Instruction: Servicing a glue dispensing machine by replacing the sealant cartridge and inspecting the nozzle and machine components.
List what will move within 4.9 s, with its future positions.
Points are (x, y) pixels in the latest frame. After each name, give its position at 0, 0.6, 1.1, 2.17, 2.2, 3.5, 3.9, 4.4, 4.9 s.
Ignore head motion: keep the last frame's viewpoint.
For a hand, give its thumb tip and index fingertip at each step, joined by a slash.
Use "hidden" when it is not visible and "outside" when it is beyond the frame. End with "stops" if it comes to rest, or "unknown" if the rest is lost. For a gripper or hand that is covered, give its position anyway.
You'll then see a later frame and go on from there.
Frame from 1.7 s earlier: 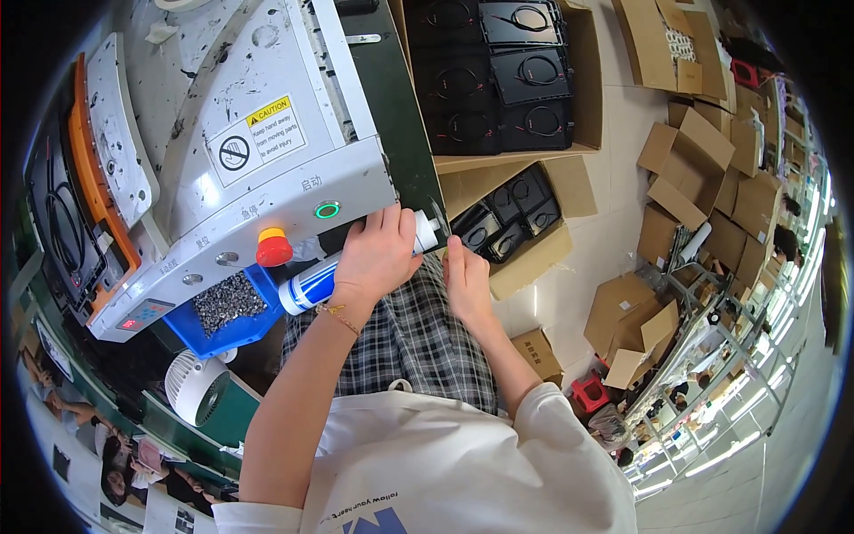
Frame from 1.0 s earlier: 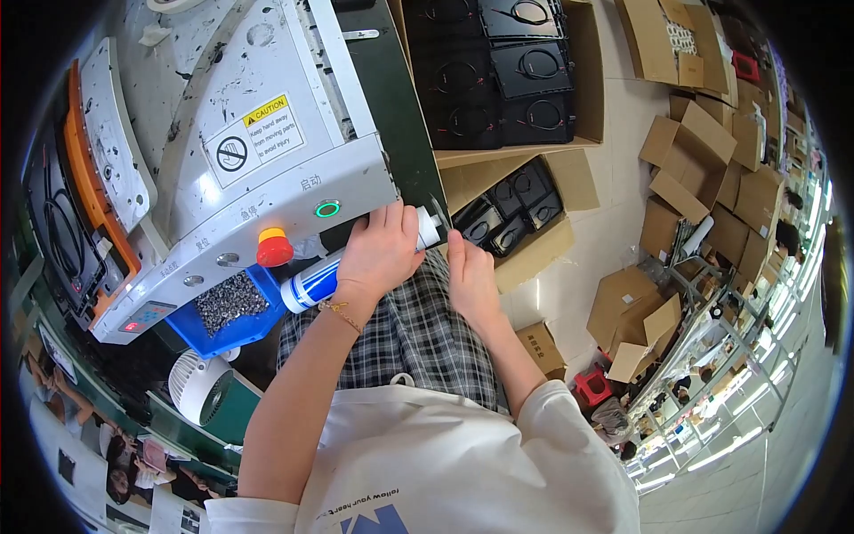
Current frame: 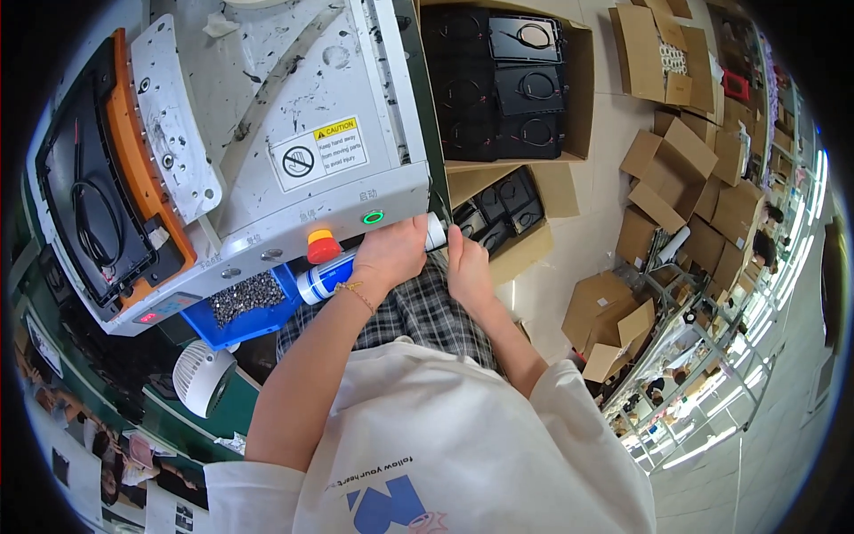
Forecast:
yellow-green utility knife: (454, 231) (447, 226) (452, 232) (450, 243) (448, 235) (449, 254) (436, 231) (438, 232) (446, 241)
right hand: (452, 235)/(448, 254) (443, 225)/(442, 244) (449, 230)/(447, 251) (446, 237)/(446, 259) (446, 231)/(446, 254) (443, 240)/(446, 260) (434, 232)/(441, 255) (439, 234)/(445, 260) (446, 240)/(444, 265)

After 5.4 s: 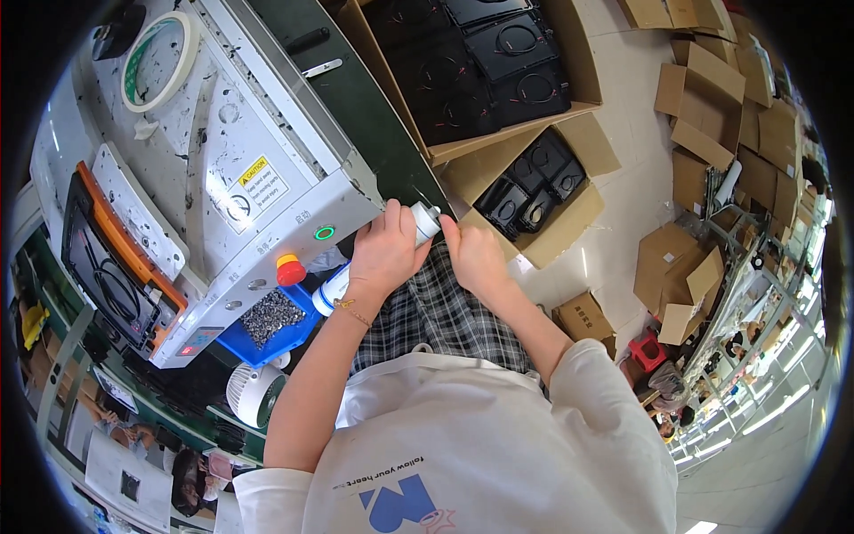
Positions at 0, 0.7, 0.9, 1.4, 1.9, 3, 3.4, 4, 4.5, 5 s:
yellow-green utility knife: (446, 222) (443, 215) (465, 235) (441, 213) (462, 231) (453, 216) (448, 214) (456, 226) (456, 229) (443, 215)

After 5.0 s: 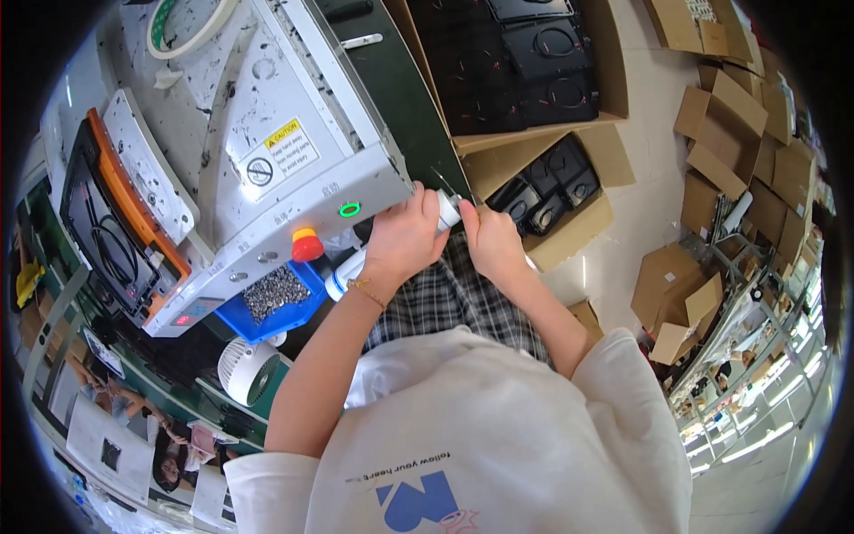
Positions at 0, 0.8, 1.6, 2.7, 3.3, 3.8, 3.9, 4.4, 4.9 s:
white and blue sealant cartridge: (391, 248) (396, 247) (391, 245) (390, 244) (387, 242) (387, 240) (388, 240) (392, 237) (400, 209)
yellow-green utility knife: (464, 207) (476, 220) (484, 220) (461, 203) (458, 202) (470, 215) (467, 215) (463, 207) (443, 199)
left hand: (441, 229)/(428, 206) (441, 230)/(430, 204) (447, 223)/(428, 200) (438, 230)/(427, 202) (439, 223)/(425, 198) (447, 227)/(430, 202) (445, 222)/(426, 198) (444, 221)/(429, 200) (433, 213)/(415, 191)
right hand: (459, 206)/(471, 228) (469, 215)/(483, 236) (478, 217)/(487, 239) (459, 200)/(471, 226) (455, 196)/(467, 222) (471, 213)/(478, 236) (469, 214)/(478, 236) (458, 210)/(465, 220) (444, 199)/(448, 204)

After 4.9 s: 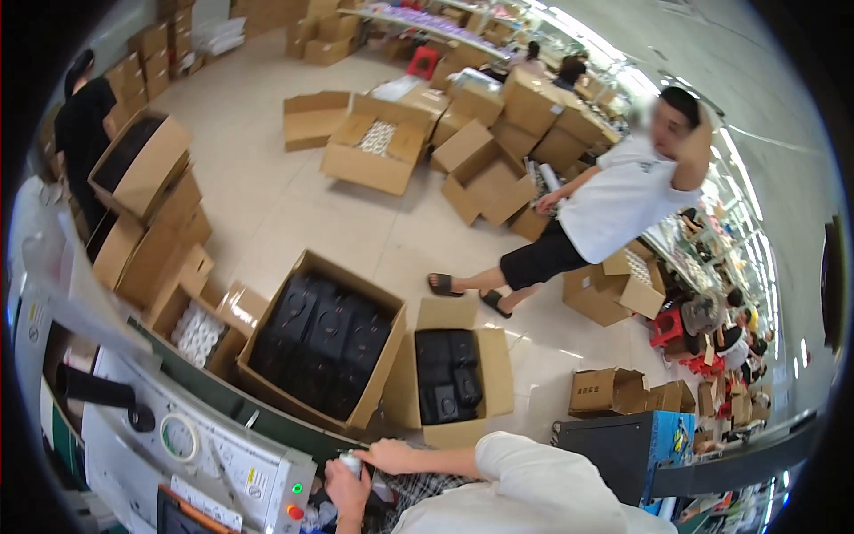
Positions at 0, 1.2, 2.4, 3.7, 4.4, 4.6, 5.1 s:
white and blue sealant cartridge: (346, 478) (355, 497) stops
yellow-green utility knife: (362, 455) (366, 450) (384, 450) (372, 445) stops
right hand: (358, 456)/(370, 455) (363, 453)/(387, 456) (375, 447)/(397, 450) (365, 445)/(391, 453) stops

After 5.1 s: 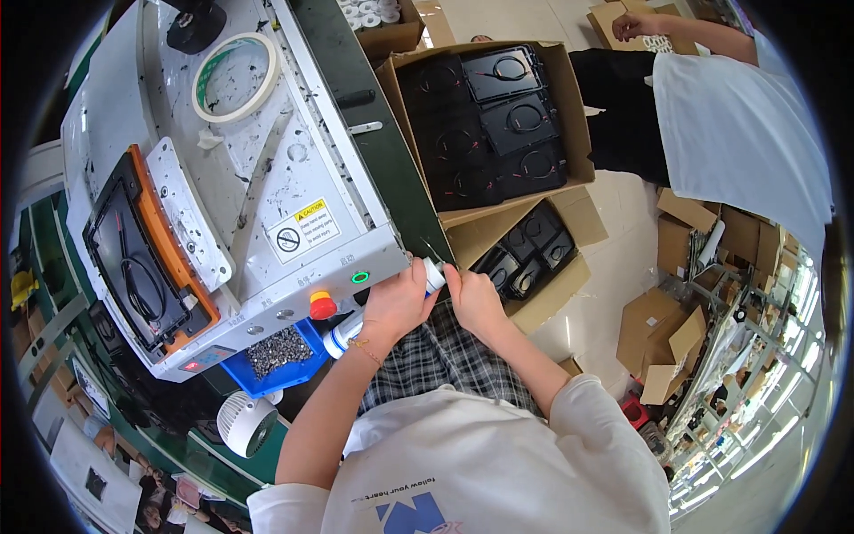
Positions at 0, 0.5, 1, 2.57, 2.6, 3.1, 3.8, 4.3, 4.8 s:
white and blue sealant cartridge: (383, 310) (383, 308) (387, 310) (333, 378) (336, 373) (342, 384) (294, 447) (194, 501) hidden
yellow-green utility knife: (448, 270) (461, 284) (477, 282) (434, 165) (433, 162) (405, 113) (332, 128) (332, 128) hidden
left hand: (433, 288)/(416, 267) (432, 287)/(417, 265) (437, 290)/(419, 268) (344, 348)/(305, 343) (347, 347)/(306, 340) (354, 357)/(318, 360) (278, 426)/(245, 433) (86, 456)/(88, 415) (63, 391)/(80, 362)
right hand: (447, 267)/(459, 289) (455, 281)/(464, 296) (475, 272)/(480, 296) (421, 174)/(427, 163) (414, 171)/(420, 159) (436, 124)/(428, 98) (361, 122)/(324, 65) (249, 510)/outside unknown

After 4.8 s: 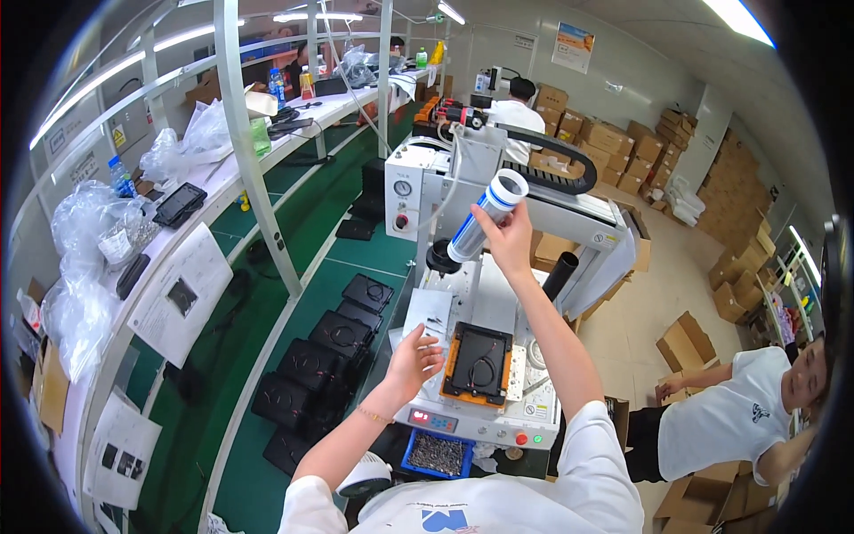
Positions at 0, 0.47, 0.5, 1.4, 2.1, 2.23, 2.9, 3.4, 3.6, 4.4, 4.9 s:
white and blue sealant cartridge: (486, 216) (450, 211) (451, 210) (457, 210) (455, 212) (451, 214) (450, 217) (449, 214) (445, 210) (451, 213) (450, 226)
left hand: (420, 325)/(437, 340) (419, 298)/(413, 293) (425, 291)/(414, 279) (466, 242)/(445, 222) (464, 231)/(445, 219) (461, 230)/(442, 218) (463, 226)/(438, 215) stops
right hand: (474, 209)/(496, 192) (438, 200)/(464, 187) (435, 199)/(462, 186) (444, 183)/(471, 169) (444, 177)/(467, 165) (447, 176)/(469, 166) (440, 183)/(467, 166) (479, 178)/(499, 148) (618, 146)/(666, 113) (439, 184)/(456, 168) (433, 172)/(454, 172)

